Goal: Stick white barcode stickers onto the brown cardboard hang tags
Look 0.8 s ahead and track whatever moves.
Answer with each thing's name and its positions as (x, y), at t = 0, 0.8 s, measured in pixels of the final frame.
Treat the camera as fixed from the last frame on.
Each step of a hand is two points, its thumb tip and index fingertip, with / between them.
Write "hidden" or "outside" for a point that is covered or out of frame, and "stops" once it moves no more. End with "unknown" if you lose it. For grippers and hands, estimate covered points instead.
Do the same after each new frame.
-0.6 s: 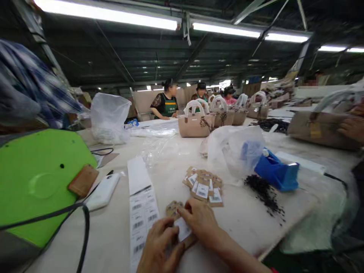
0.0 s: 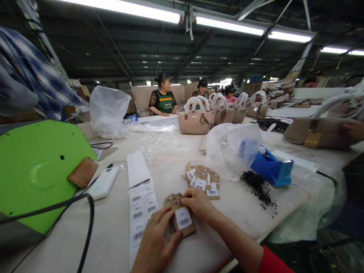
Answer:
left hand: (176, 231)/(175, 212) (176, 222)/(175, 208)
right hand: (178, 198)/(181, 203) (186, 203)/(185, 208)

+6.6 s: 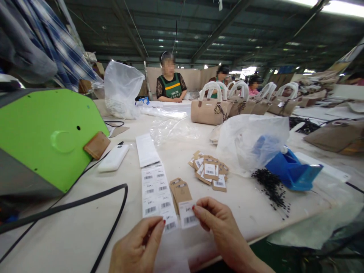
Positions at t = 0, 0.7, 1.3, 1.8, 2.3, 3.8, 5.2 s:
white barcode sticker backing strip: (156, 190) (155, 177) stops
brown cardboard hang tag: (183, 196) (183, 196) (183, 196) (183, 196) (183, 196) (184, 198) (210, 174)
white barcode sticker: (188, 214) (186, 197) (184, 196) (184, 196) (184, 197) (185, 198) (210, 175)
left hand: (167, 224)/(165, 220) (177, 204)/(185, 200) (178, 202)/(182, 198) (176, 206)/(182, 200) (174, 207)/(179, 197) (174, 211)/(181, 203) (176, 208)/(179, 187)
right hand: (194, 205)/(196, 215) (188, 189)/(192, 195) (185, 190)/(188, 193) (186, 192)/(188, 194) (187, 193)/(188, 196) (190, 204)/(194, 203) (213, 176)/(212, 186)

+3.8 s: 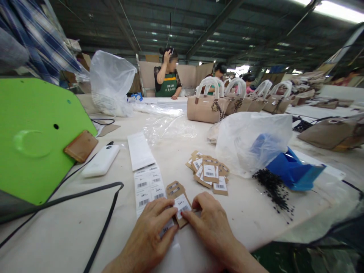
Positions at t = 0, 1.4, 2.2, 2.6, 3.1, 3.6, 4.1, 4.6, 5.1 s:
white barcode sticker backing strip: (148, 182) (148, 182) (148, 182) (149, 194) (149, 198) (148, 201) (146, 202) (145, 205) (142, 211)
brown cardboard hang tag: (181, 206) (209, 178) (209, 173) stops
white barcode sticker: (182, 206) (209, 179) (209, 174) stops
white barcode sticker: hidden hidden (168, 242) (168, 242) (170, 243) (171, 246) (171, 250) (165, 249) (158, 256)
left hand: (170, 223)/(178, 212) (172, 218)/(175, 194) (129, 201)/(121, 192) (166, 242)/(164, 220) (173, 269)/(175, 239) outside/(174, 247) outside/(171, 250) outside/(165, 255) outside/(163, 265)
right hand: (188, 212)/(192, 211) (213, 180)/(211, 191) (190, 225)/(180, 224) (183, 241)/(174, 241) (177, 260)/(167, 246) (172, 253)/(163, 252) (170, 255)/(163, 253) (173, 254)/(161, 249) outside/(161, 254)

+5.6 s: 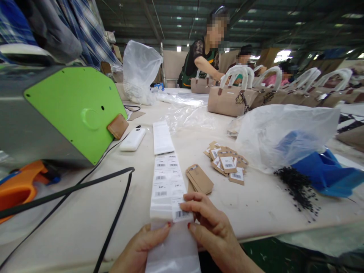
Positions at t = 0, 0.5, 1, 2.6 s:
left hand: (177, 223)/(180, 211) (173, 224)/(174, 210) (171, 221)/(173, 212) (175, 233)/(175, 225)
right hand: (191, 229)/(182, 212) (188, 222)/(181, 212) (188, 221)/(180, 212) (183, 229)/(177, 216)

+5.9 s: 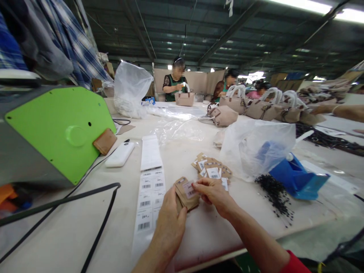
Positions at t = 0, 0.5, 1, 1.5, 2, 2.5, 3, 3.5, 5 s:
brown cardboard hang tag: (187, 193) (185, 196) (185, 195) (185, 195) (185, 195) (184, 194) (185, 195) (185, 194) (207, 172)
white barcode sticker: (191, 189) (195, 188) (187, 191) (185, 193) (185, 194) (184, 195) (185, 195) (185, 194) (206, 173)
left hand: (182, 207)/(177, 185) (176, 204)/(182, 184) (171, 187)/(177, 189) (177, 196)/(182, 196) (177, 196)/(182, 196) (182, 200)/(186, 197) (184, 204)/(186, 199) (183, 206)/(185, 200) (146, 184)/(144, 180)
right hand: (190, 183)/(195, 190) (196, 184)/(199, 191) (188, 186)/(191, 193) (187, 190)/(189, 195) (187, 192)/(189, 196) (189, 193)/(188, 198) (191, 192)/(194, 192) (196, 191)/(193, 191) (183, 200)/(177, 199)

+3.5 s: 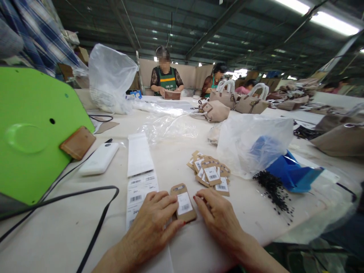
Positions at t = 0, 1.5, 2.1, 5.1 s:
white barcode sticker backing strip: (142, 184) (147, 195) (145, 205) (144, 200)
brown cardboard hang tag: (183, 203) (207, 173) stops
white barcode sticker: (184, 203) (206, 174) stops
white barcode sticker: hidden (157, 238) (157, 238) (184, 261)
left hand: (182, 218)/(184, 211) (134, 197)/(132, 190) (145, 267)/(140, 238) (169, 265)/(171, 272)
right hand: (195, 197)/(192, 197) (182, 211)/(175, 210) (159, 263)/(145, 254) (191, 246)/(195, 253)

